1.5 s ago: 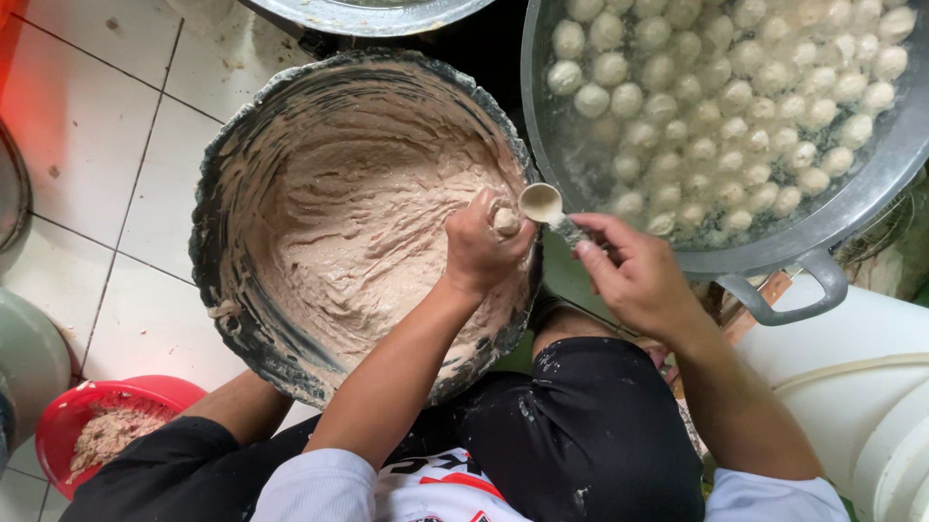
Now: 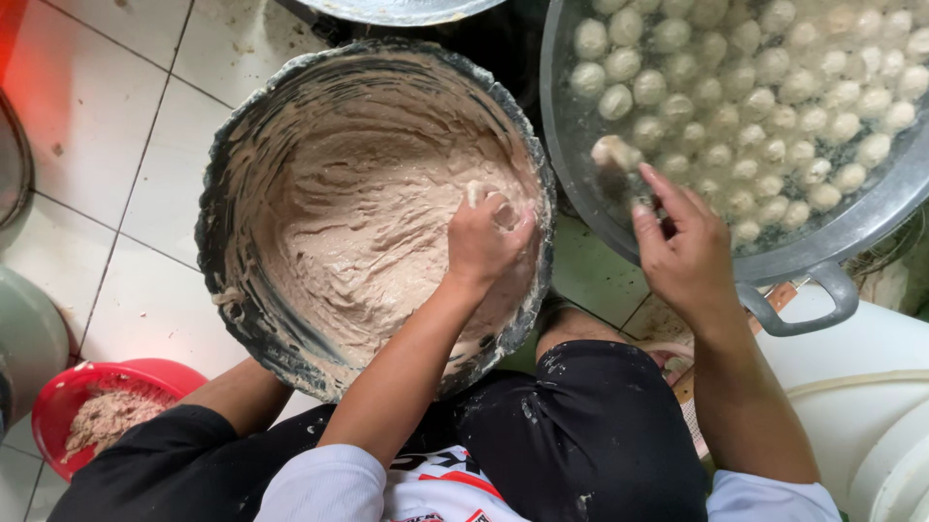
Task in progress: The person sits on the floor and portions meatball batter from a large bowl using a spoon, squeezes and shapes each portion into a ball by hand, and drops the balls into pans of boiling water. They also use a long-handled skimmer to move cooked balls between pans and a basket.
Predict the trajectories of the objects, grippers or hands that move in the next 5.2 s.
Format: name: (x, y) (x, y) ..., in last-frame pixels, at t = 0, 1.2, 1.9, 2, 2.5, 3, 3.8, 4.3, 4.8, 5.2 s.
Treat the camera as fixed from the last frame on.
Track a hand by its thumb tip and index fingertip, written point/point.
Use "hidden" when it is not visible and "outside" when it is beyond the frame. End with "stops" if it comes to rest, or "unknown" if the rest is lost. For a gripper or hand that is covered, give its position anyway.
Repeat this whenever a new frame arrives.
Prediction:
small metal spoon: (631, 177) (607, 237) (590, 226) (598, 222) (633, 134) (636, 139) (552, 213) (605, 188) (545, 237) (628, 178)
left hand: (529, 208)/(508, 213) (336, 193)/(324, 202) (419, 185)/(403, 196) (439, 178)/(417, 184) (459, 195)/(430, 183) (461, 198)/(430, 179) (539, 207)/(508, 202) (518, 201)/(495, 205) (538, 218)/(520, 216) (522, 206)/(499, 208)
right hand: (637, 211)/(641, 165) (588, 276)/(588, 236) (582, 261)/(572, 230) (587, 257)/(577, 227) (633, 161)/(641, 146) (636, 169)/(658, 146) (578, 240)/(572, 211) (618, 219)/(616, 182) (567, 266)/(557, 227) (635, 215)/(642, 170)

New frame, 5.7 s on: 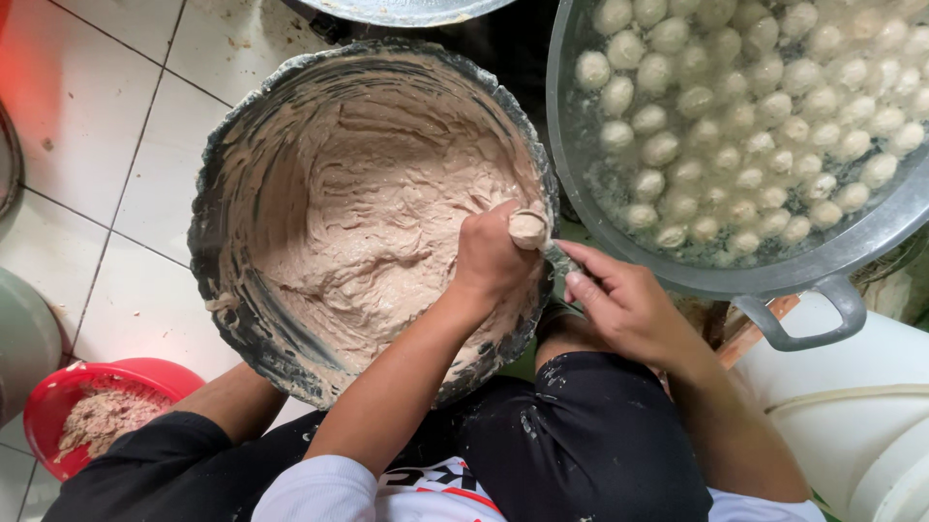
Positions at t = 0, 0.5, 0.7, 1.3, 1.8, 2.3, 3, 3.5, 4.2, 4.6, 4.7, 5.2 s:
small metal spoon: (547, 246) (641, 168) (594, 220) (617, 203) (550, 252) (626, 208) (637, 170) (559, 240) (588, 225) (567, 238) (601, 211) (672, 175)
left hand: (541, 222)/(523, 220) (521, 201)/(505, 206) (535, 213)/(508, 221) (527, 212)/(508, 211) (540, 226)/(525, 226) (534, 218)/(510, 226) (525, 215)/(505, 197) (548, 225)/(529, 221) (542, 219)/(521, 222) (499, 216)/(480, 208) (443, 204)/(421, 206) (534, 210)/(512, 207)
right hand: (575, 277)/(560, 240) (653, 197)/(662, 169) (615, 241)/(613, 219) (633, 234)/(633, 200) (577, 279)/(561, 242) (636, 246)/(632, 200) (643, 203)/(650, 165) (585, 267)/(572, 236) (610, 251)/(605, 213) (590, 265)/(577, 230) (612, 245)/(612, 206) (667, 212)/(676, 191)

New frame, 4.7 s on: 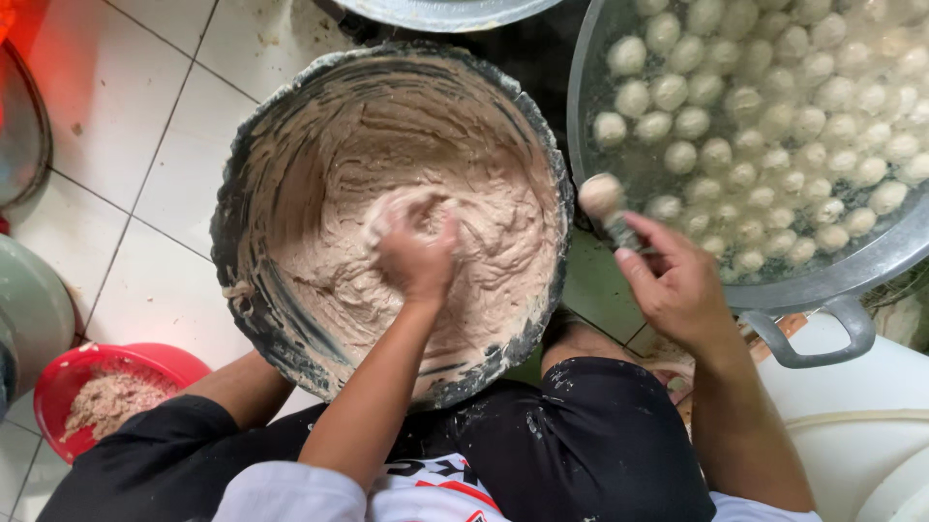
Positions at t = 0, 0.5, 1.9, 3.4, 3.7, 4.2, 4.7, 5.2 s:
small metal spoon: (614, 220) (687, 189) (563, 264) (661, 195) (677, 182) (688, 181) (562, 250) (654, 199)
left hand: (457, 206)/(437, 207) (547, 217)/(526, 212) (555, 233)/(534, 225) (336, 240)/(322, 253) (400, 296)/(379, 291) (533, 206)/(505, 201) (552, 230)/(530, 228) (536, 214)/(512, 215)
right hand: (623, 255)/(625, 216) (680, 225)/(690, 205) (588, 289)/(571, 252) (652, 226)/(674, 180) (671, 218)/(692, 175) (682, 216)/(695, 187) (588, 280)/(579, 243) (656, 236)/(664, 194)

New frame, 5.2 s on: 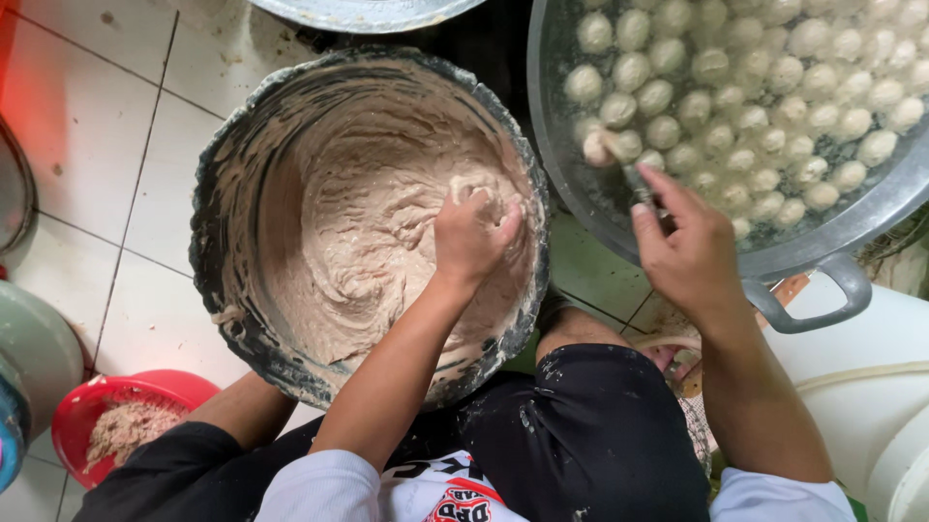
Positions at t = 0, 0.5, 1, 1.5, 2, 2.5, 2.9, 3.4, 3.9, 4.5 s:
small metal spoon: (630, 173) (541, 243) (622, 158) (550, 229) (630, 168) (550, 234) (629, 156) (553, 230) (612, 192) (544, 246)
left hand: (515, 201)/(492, 206) (525, 218)/(508, 213) (520, 213)/(499, 207) (537, 211)/(517, 214) (525, 203)/(503, 208) (524, 208)/(510, 189) (498, 153)/(464, 140) (534, 217)/(515, 214) (517, 210)/(493, 213) (517, 216)/(498, 205)
right hand: (636, 209)/(640, 166) (568, 269)/(550, 233) (636, 189)/(648, 157) (572, 253)/(563, 225) (635, 201)/(641, 164) (570, 255)/(556, 223) (643, 185)/(651, 149) (574, 258)/(565, 224) (624, 221)/(625, 183) (570, 265)/(551, 237)

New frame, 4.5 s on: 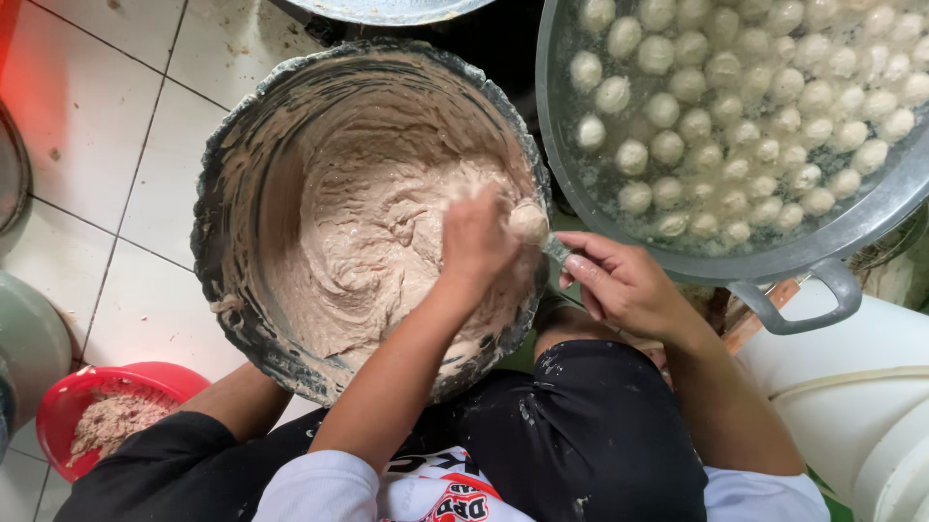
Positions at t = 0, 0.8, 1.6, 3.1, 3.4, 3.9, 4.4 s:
small metal spoon: (549, 244) (576, 219) (582, 221) (635, 162) (661, 159) (538, 242) (627, 181)
left hand: (522, 214)/(503, 203) (533, 213)/(511, 212) (537, 215)/(513, 217) (472, 117)/(416, 98) (503, 165)/(490, 184) (527, 221)/(514, 218) (524, 208)/(505, 207)
right hand: (574, 263)/(555, 235) (599, 242)/(593, 217) (604, 245)/(594, 204) (640, 200)/(647, 155) (657, 197)/(665, 167) (563, 266)/(551, 235) (628, 222)/(627, 185)

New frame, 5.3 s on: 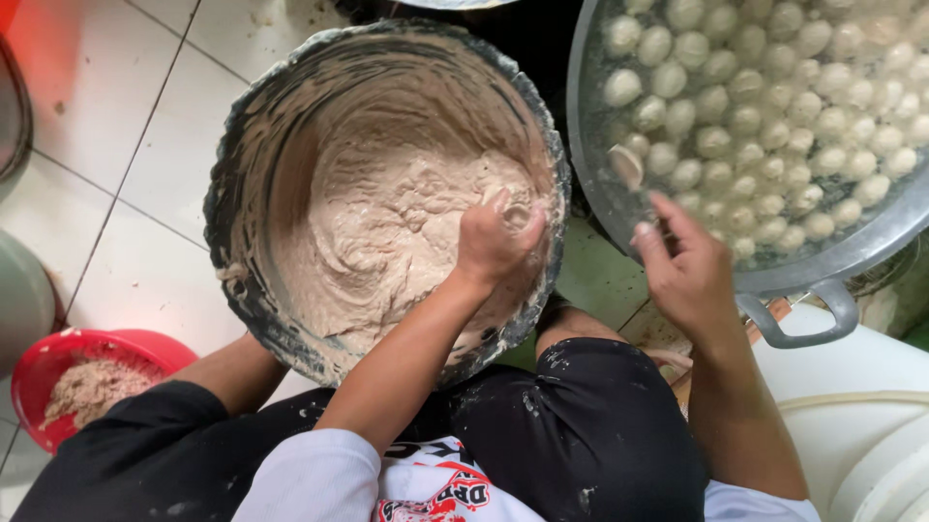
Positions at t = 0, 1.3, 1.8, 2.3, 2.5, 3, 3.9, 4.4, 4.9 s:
small metal spoon: (639, 193) (636, 196) (579, 225) (574, 225) (557, 241) (654, 184) (640, 168) (559, 231) (637, 186)
left hand: (540, 209)/(519, 209) (548, 200)/(527, 200) (530, 208)/(510, 202) (546, 215)/(525, 212) (547, 219)/(534, 214) (532, 203)/(516, 201) (508, 185)/(474, 168) (548, 218)/(531, 212) (532, 208)/(512, 203)
right hand: (637, 232)/(639, 195) (643, 226)/(646, 207) (598, 255)/(589, 219) (595, 255)/(591, 217) (577, 269)/(566, 235) (644, 226)/(649, 184) (650, 200)/(663, 168) (582, 260)/(578, 230) (641, 219)/(650, 180)

